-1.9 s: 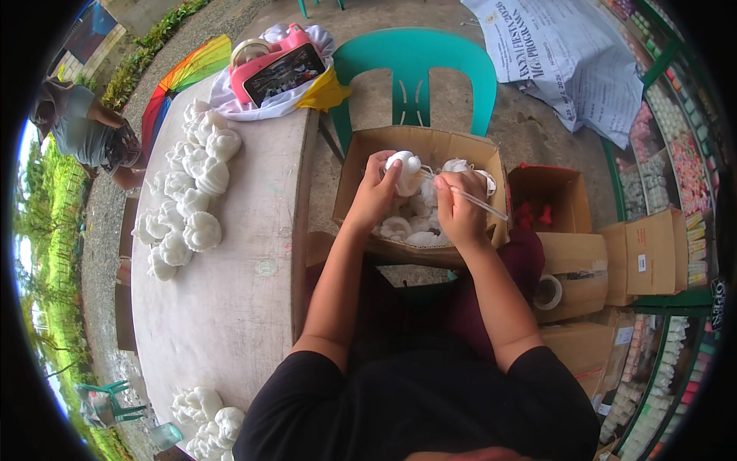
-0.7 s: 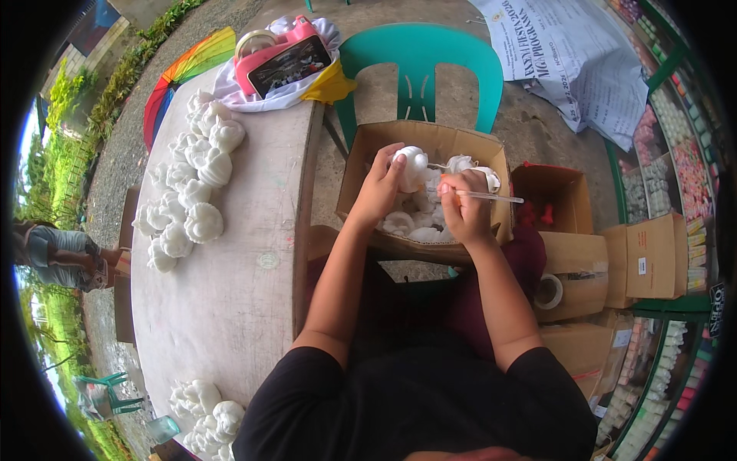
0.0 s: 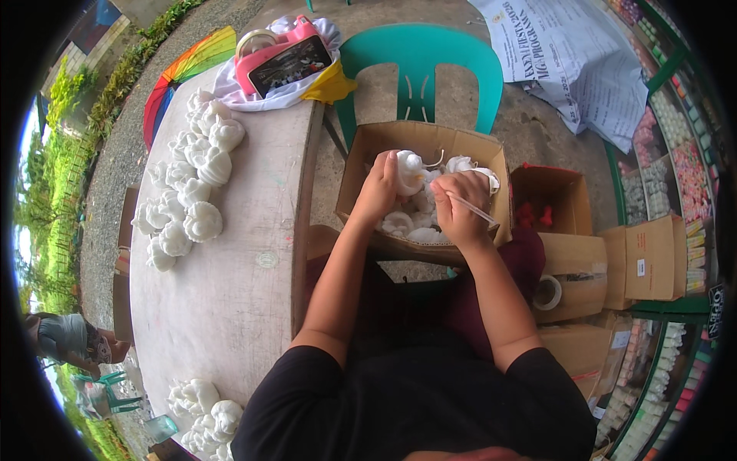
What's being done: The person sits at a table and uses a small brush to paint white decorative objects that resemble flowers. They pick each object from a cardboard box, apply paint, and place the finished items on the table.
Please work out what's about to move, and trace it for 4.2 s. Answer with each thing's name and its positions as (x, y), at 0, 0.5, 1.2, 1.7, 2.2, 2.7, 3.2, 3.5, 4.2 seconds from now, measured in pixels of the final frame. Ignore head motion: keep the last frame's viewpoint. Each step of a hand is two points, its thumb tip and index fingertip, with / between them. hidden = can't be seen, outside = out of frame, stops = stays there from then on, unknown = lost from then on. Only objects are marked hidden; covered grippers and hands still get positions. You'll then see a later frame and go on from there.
small paintbrush with clear handle: (461, 201) (469, 188) (461, 186) (474, 204) (482, 190) (477, 179) (478, 193) (477, 197) (479, 180)
white flower-shaped candle: (408, 172) (408, 172) (408, 173) (400, 170) (396, 166) (381, 161) (384, 162) (407, 172) (402, 155)
left hand: (392, 152)/(403, 155) (392, 153)/(399, 155) (389, 153)/(398, 160) (381, 150)/(395, 156) (373, 152)/(400, 155) (375, 154)/(401, 153) (375, 155)/(402, 157) (394, 148)/(418, 159) (388, 145)/(407, 151)
right hand: (435, 184)/(438, 185) (439, 183)/(437, 186) (436, 182)/(437, 183) (441, 181)/(443, 178) (457, 178)/(457, 169) (466, 173)/(450, 168) (451, 186)/(439, 182) (442, 183)/(433, 172) (470, 172)/(454, 171)

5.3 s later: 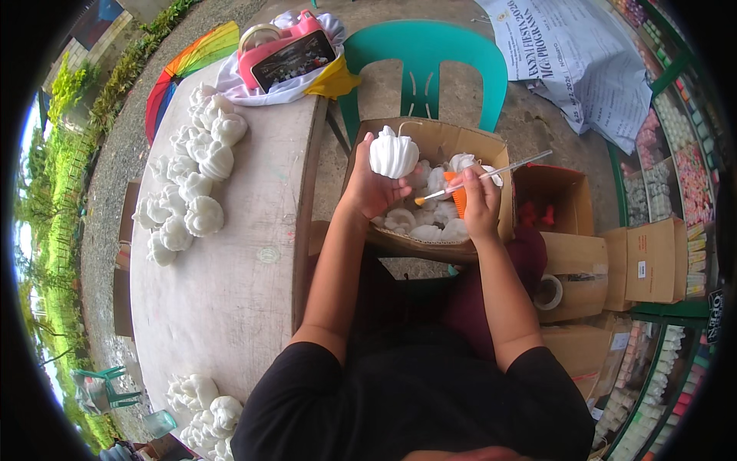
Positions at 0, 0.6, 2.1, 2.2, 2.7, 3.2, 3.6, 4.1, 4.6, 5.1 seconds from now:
small paintbrush with clear handle: (484, 176) (487, 178) (488, 177) (483, 179) (453, 173) (453, 194) (440, 207) (436, 213) stops
white flower-shaped candle: (393, 153) (391, 154) (409, 177) (407, 176) (420, 167) (261, 163) (235, 166) (220, 174) (207, 159) (207, 162)
white flower-shaped candle: (176, 234) (176, 234) (176, 234) (176, 234) (176, 234) (176, 234) (176, 234) (176, 234) (172, 227) (168, 221)
left hand: (365, 134)/(406, 148) (369, 133)/(408, 148) (398, 140)/(417, 154) (398, 142)/(417, 155) (436, 174)/(400, 140) (267, 154)/(251, 140) (252, 174)/(244, 152) (234, 174)/(220, 154) (213, 165)/(191, 134) (181, 232)/(144, 218)
right hand: (466, 173)/(453, 175) (474, 166)/(459, 162) (481, 167)/(463, 166) (466, 167)/(454, 162) (441, 169)/(437, 156) (440, 185)/(436, 177) (428, 203)/(424, 199) (427, 207)/(423, 203) stops

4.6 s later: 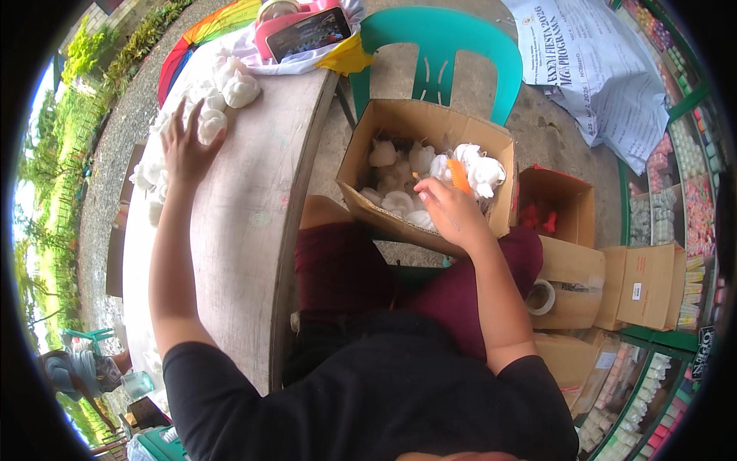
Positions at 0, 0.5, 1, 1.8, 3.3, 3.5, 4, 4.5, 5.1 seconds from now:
small paintbrush with clear handle: (435, 198) (434, 203) (435, 203) (436, 198) (503, 141) (517, 152) (481, 176) (473, 177) (483, 170)
white flower-shaped candle: hidden hidden hidden hidden (421, 130) (426, 131) (416, 142) (416, 147) (415, 149)
white flower-shaped candle: (193, 167) (193, 167) (191, 151) stops
white flower-shaped candle: (170, 189) (168, 185) (169, 162) stops
left hand: (217, 132)/(199, 100) (180, 197)/(145, 180) (181, 175)/(148, 148) (408, 160)/(414, 137) (423, 119)/(419, 124) (426, 119)/(431, 125) (417, 135)/(416, 123) (408, 120)/(422, 135) (417, 125)/(420, 140)
right hand: (426, 194)/(424, 190) (425, 197)/(423, 193) (426, 199)/(425, 195) (429, 194)/(433, 191) (478, 148)/(468, 153) (498, 143)/(484, 141) (451, 161)/(443, 158) (445, 163)/(441, 156) (458, 157)/(454, 151)

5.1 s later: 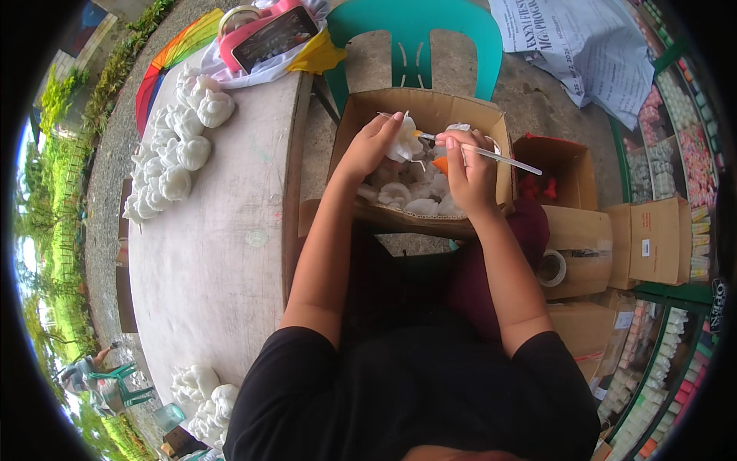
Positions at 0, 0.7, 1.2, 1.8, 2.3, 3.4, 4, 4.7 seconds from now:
small paintbrush with clear handle: (477, 151) (469, 157) (472, 153) (468, 160) (474, 149) (474, 153) (463, 166) (482, 156)
left hand: (401, 114)/(406, 127) (401, 116)/(401, 119) (408, 122)/(399, 114) (402, 116)/(401, 117) (408, 121)/(405, 124) (402, 118)/(403, 124) (390, 110)/(397, 119) (375, 104)/(397, 124)
right hand: (449, 141)/(443, 135) (439, 147)/(431, 143) (440, 146)/(434, 145) (438, 148)/(432, 145) (446, 145)/(438, 145) (443, 150)/(434, 151) (438, 156)/(434, 152) (456, 146)/(446, 145)

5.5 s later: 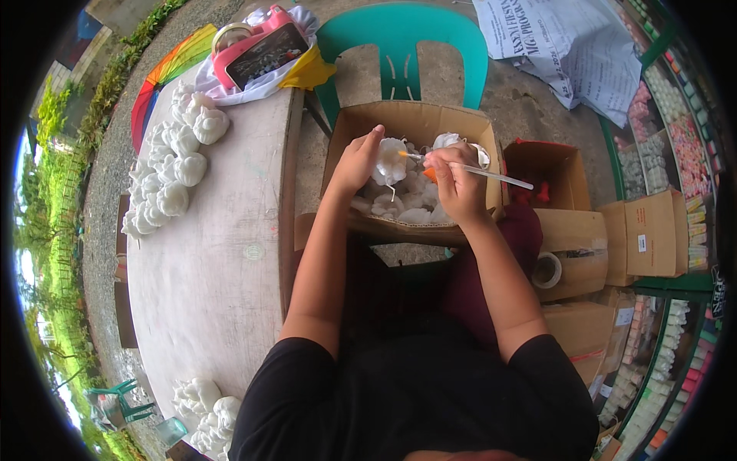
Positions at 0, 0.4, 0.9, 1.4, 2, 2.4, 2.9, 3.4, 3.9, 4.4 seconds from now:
small paintbrush with clear handle: (465, 167) (464, 166) (450, 179) (475, 155) (475, 165) (460, 170) (464, 164) (475, 150) stops
white flower-shaped candle: (389, 161) (390, 160) (389, 163) (387, 158) (393, 148) (395, 143) (386, 141) stops
left hand: (379, 127)/(387, 146) (377, 125)/(386, 146) (376, 122)/(393, 147) (369, 120)/(389, 137) (376, 120)/(398, 135) (374, 123)/(397, 132) (363, 121)/(391, 129) (364, 123)/(390, 129) (361, 121)/(386, 121) (364, 123)/(386, 123)
right hand: (429, 160)/(428, 159) (428, 161)/(429, 159) (422, 164)/(420, 163) (446, 152)/(440, 157) (439, 158)/(438, 160) (431, 160)/(431, 158) (440, 150)/(435, 148) (453, 143)/(443, 143) (461, 144)/(447, 142) (466, 142)/(450, 144)

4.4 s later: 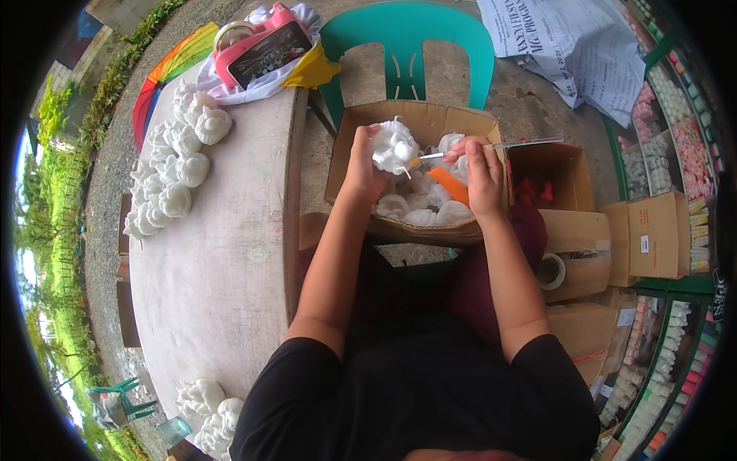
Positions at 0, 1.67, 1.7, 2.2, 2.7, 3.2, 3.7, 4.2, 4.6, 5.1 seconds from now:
small paintbrush with clear handle: (484, 149) (461, 189) (469, 183) (480, 180) (472, 177) (495, 169) (476, 156) (481, 150) (483, 150) (500, 161)
white flower-shaped candle: (394, 146) (406, 168) (406, 167) (399, 156) (408, 157) (405, 149) (409, 153) (411, 150) (411, 151) (404, 146)
left hand: (369, 124)/(391, 123) (383, 130)/(409, 155) (383, 130)/(409, 154) (377, 124)/(408, 138) (391, 128)/(407, 147) (388, 125)/(405, 130) (409, 137)/(405, 130) (406, 133)/(408, 129) (416, 140)/(410, 130) (385, 122)/(412, 126)
right hand: (473, 144)/(456, 146) (435, 170)/(432, 167) (438, 169)/(436, 166) (455, 165)/(452, 158) (438, 164)/(441, 160) (458, 155)/(455, 151) (442, 153)/(438, 155) (449, 149)/(439, 153) (456, 142)/(447, 145) (480, 151)/(466, 154)

